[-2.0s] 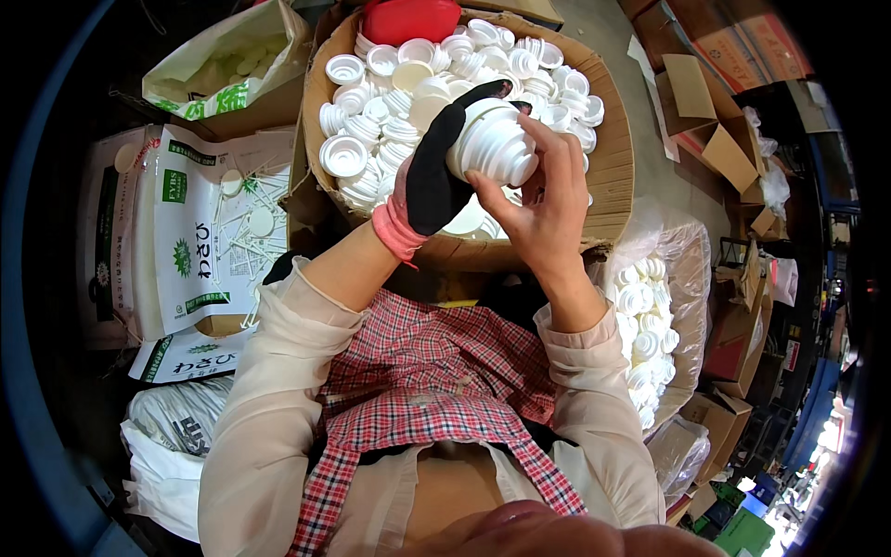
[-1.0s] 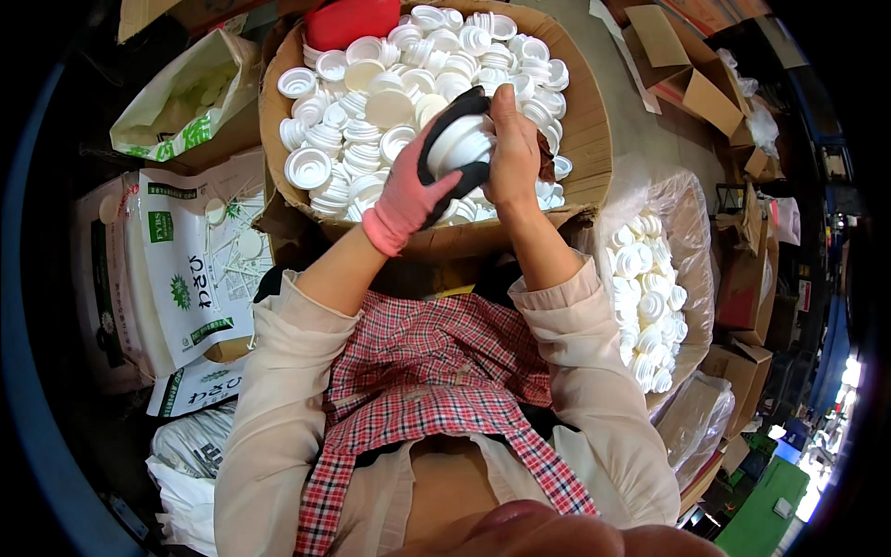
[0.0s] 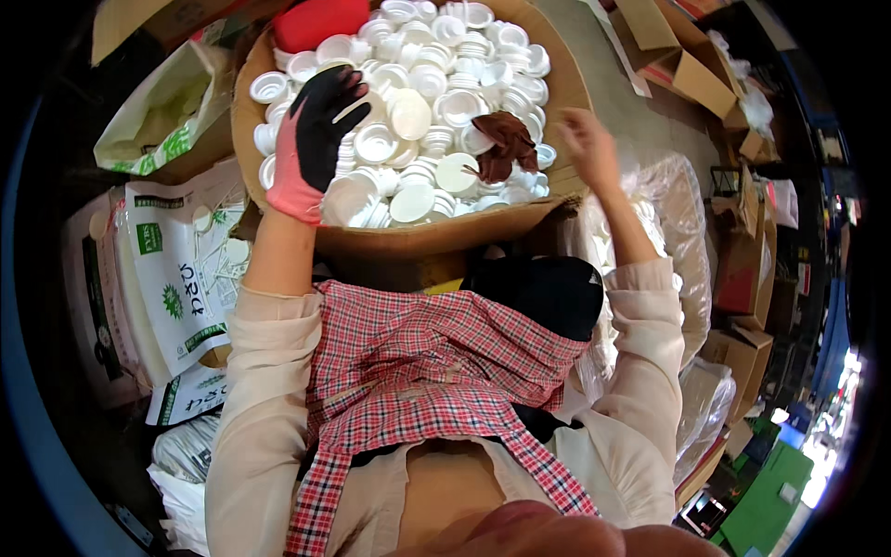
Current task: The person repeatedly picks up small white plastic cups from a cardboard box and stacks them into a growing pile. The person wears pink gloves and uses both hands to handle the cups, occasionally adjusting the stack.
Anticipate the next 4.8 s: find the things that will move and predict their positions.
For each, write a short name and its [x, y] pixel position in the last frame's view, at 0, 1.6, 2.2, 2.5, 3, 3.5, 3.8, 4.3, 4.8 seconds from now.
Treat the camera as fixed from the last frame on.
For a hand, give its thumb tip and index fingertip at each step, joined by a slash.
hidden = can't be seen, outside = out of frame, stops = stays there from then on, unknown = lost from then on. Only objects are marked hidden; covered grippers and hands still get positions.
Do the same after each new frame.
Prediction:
cream shallow plastic lid: hidden [339, 100] [380, 110] [390, 133] [381, 132] [383, 131] [384, 131] [447, 144] [608, 155]
white ribbed plastic cup: hidden [457, 104] [475, 107] [401, 133] [412, 128] [408, 128] [407, 128] [432, 148] [611, 149]
left hand: [320, 90]/[344, 71] [290, 97]/[342, 47] [416, 130]/[395, 76] [420, 158]/[408, 97] [410, 150]/[397, 89] [416, 148]/[395, 92] [414, 142]/[404, 86] [444, 176]/[434, 102] [399, 121]/[423, 95]
right hand: [557, 128]/[562, 112] [485, 129]/[473, 63] [501, 120]/[503, 70] [433, 178]/[401, 134] [417, 169]/[422, 93] [420, 168]/[415, 101] [420, 169]/[416, 102] [479, 87]/[441, 116] [598, 164]/[622, 147]

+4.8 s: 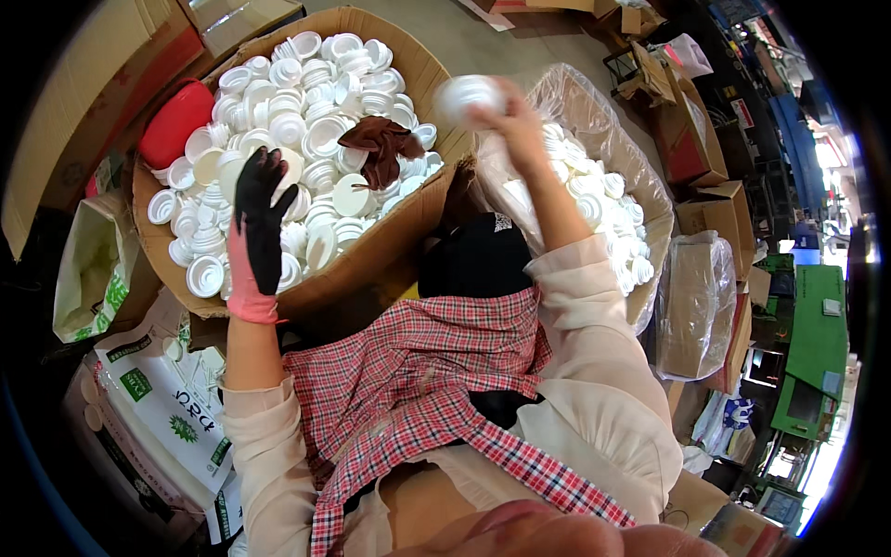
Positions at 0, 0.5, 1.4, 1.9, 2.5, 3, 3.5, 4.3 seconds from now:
cream shallow plastic lid: hidden hidden [183, 206] [196, 209] [246, 203] [246, 201] [285, 185] [277, 173]
white ribbed plastic cup: hidden hidden hidden [256, 200] [258, 193] [262, 187] [280, 192] [273, 170]
left hand: [248, 193]/[261, 156] [206, 190]/[218, 163] [165, 216]/[180, 176] [235, 213]/[193, 183] [292, 211]/[237, 155] [290, 207]/[236, 152] [283, 204]/[265, 155] [239, 183]/[263, 161]
right hand: [461, 119]/[480, 90] [413, 119]/[412, 100] [289, 217]/[279, 210] [264, 192]/[252, 155] [273, 221]/[248, 165] [273, 218]/[257, 159] [275, 159]/[270, 140] [308, 126]/[283, 133]

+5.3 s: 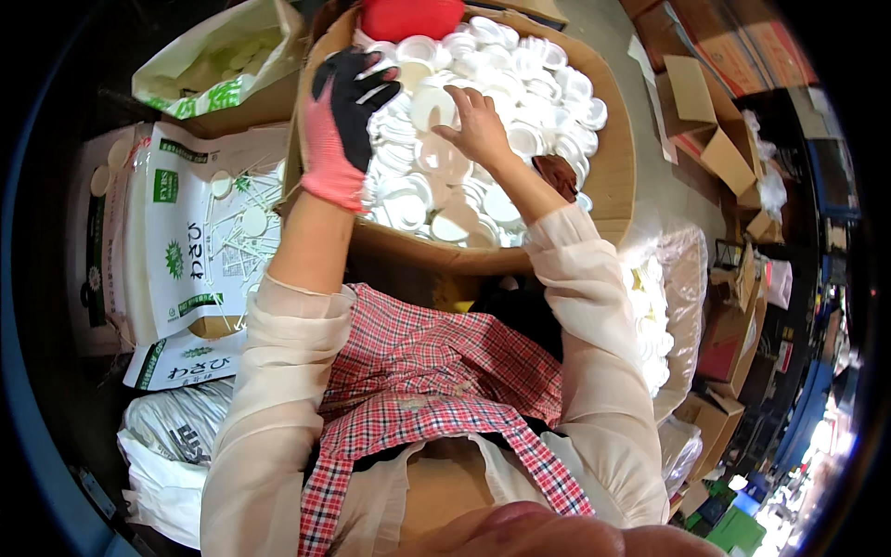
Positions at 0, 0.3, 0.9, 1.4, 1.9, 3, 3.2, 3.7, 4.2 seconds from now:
cream shallow plastic lid: [433, 109] [424, 104] [369, 95] [423, 102] [449, 95] [475, 130] [470, 127] [507, 150] [503, 150]
white ribbed plastic cup: hidden hidden hidden [494, 136] [564, 131] [528, 137] [559, 139] [508, 150] [508, 149]
left hand: [348, 64]/[363, 51] [363, 78]/[380, 77] [325, 54]/[414, 45] [398, 76]/[455, 60] [384, 55]/[465, 63] [487, 149]/[479, 91] [488, 149]/[484, 99] [504, 162]/[508, 106] [502, 169]/[507, 105]
right hand: [447, 127]/[455, 91] [432, 117]/[445, 104] [432, 181]/[439, 176] [527, 132]/[528, 124] [594, 155]/[582, 107] [532, 160]/[532, 107] [531, 168]/[564, 109] [493, 189]/[529, 126] [494, 188]/[525, 125]

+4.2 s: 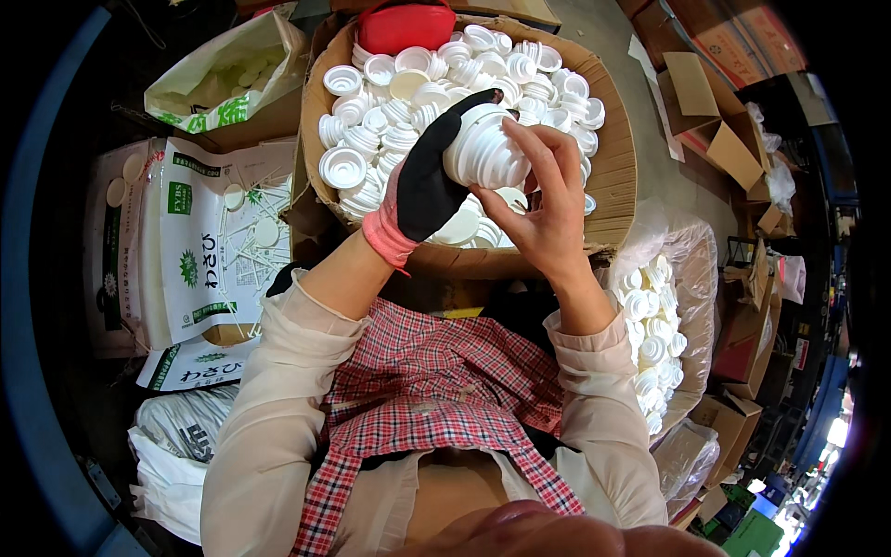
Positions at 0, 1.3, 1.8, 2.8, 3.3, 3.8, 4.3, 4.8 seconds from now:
cream shallow plastic lid: [471, 143] [610, 186] hidden hidden hidden hidden hidden hidden
white ribbed plastic cup: [494, 149] [610, 181] hidden hidden hidden hidden hidden hidden
cream shallow plastic lid: [455, 226] [455, 226] [455, 226] [402, 104] [429, 118] [455, 136] [455, 145] [466, 161]
white ribbed plastic cup: hidden hidden hidden hidden [485, 136] [491, 188] [528, 167] [478, 162]
left hand: [490, 169]/[490, 106] [446, 134]/[475, 124] [406, 101]/[436, 96] [334, 71]/[413, 67] [441, 139]/[437, 82] [440, 152]/[442, 89] [434, 110]/[480, 103] [480, 161]/[492, 122]
right hand: [485, 188]/[507, 124] [628, 189]/[630, 179] [642, 211]/[650, 205] [430, 179]/[438, 164] [503, 150]/[505, 110] [502, 208]/[476, 174] [511, 210]/[529, 140] [499, 203]/[479, 152]

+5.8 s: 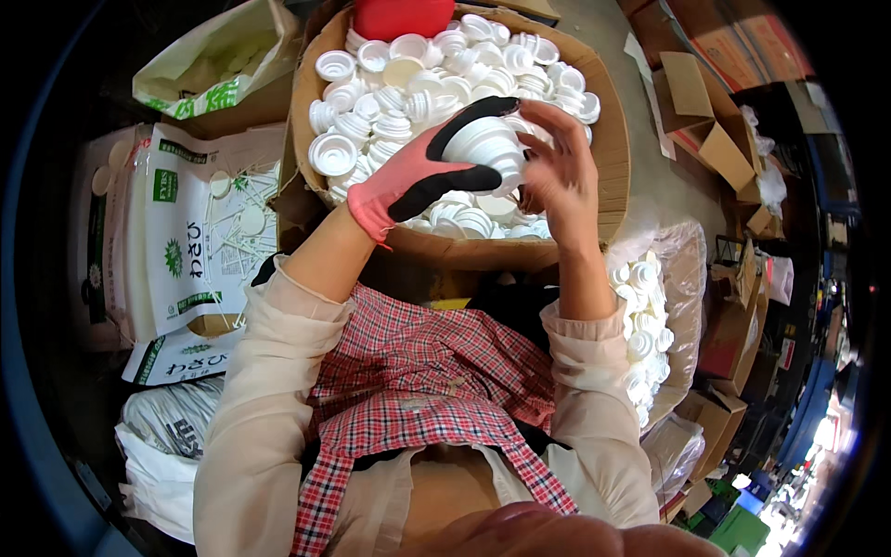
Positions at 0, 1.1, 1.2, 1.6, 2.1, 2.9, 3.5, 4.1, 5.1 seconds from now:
cream shallow plastic lid: hidden hidden hidden [488, 203] [380, 99] [425, 117] [422, 114] [425, 97] [441, 134]
white ribbed plastic cup: hidden hidden hidden hidden hidden [490, 109] [511, 154] [508, 158] [474, 135]
left hand: [496, 175]/[508, 111] [440, 109]/[461, 102] [439, 105]/[460, 98] [442, 115]/[456, 104] [389, 94]/[412, 81] [426, 139]/[432, 92] [433, 152]/[420, 81] [379, 64]/[455, 62] [484, 157]/[485, 91]
right hand: [524, 154]/[525, 112] [654, 278]/[670, 287] [644, 249]/[659, 247] [499, 197]/[495, 190] [451, 186]/[441, 177] [506, 124]/[516, 118] [501, 192]/[495, 146] [489, 210]/[498, 137] [464, 170]/[493, 108]

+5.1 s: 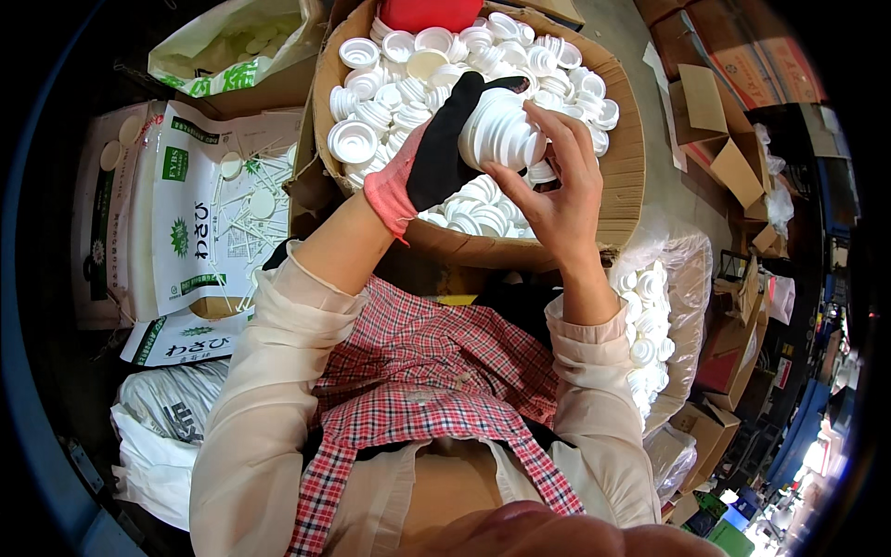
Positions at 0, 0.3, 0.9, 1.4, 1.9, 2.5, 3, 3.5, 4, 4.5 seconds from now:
cream shallow plastic lid: [483, 130] [492, 124] [525, 148] [675, 273] hidden hidden hidden hidden hidden hidden
white ribbed plastic cup: [507, 134] [498, 127] [513, 146] [677, 270] hidden hidden hidden hidden hidden hidden
left hand: [514, 156]/[520, 91] [519, 138]/[522, 89] [521, 167]/[527, 109] [479, 114]/[492, 95] [417, 84]/[439, 70] [439, 91]/[448, 83] [460, 95]/[468, 90] [466, 95]/[474, 92] [460, 103]/[469, 98] [474, 105]/[483, 103]
right hand: [493, 168]/[528, 108] [490, 169]/[527, 107] [576, 106]/[525, 115] [665, 257]/[684, 264] [603, 289]/[638, 273] [636, 260]/[660, 266] [634, 288]/[661, 282] [625, 330]/[647, 323] [642, 325]/[654, 319] [601, 280]/[625, 271]

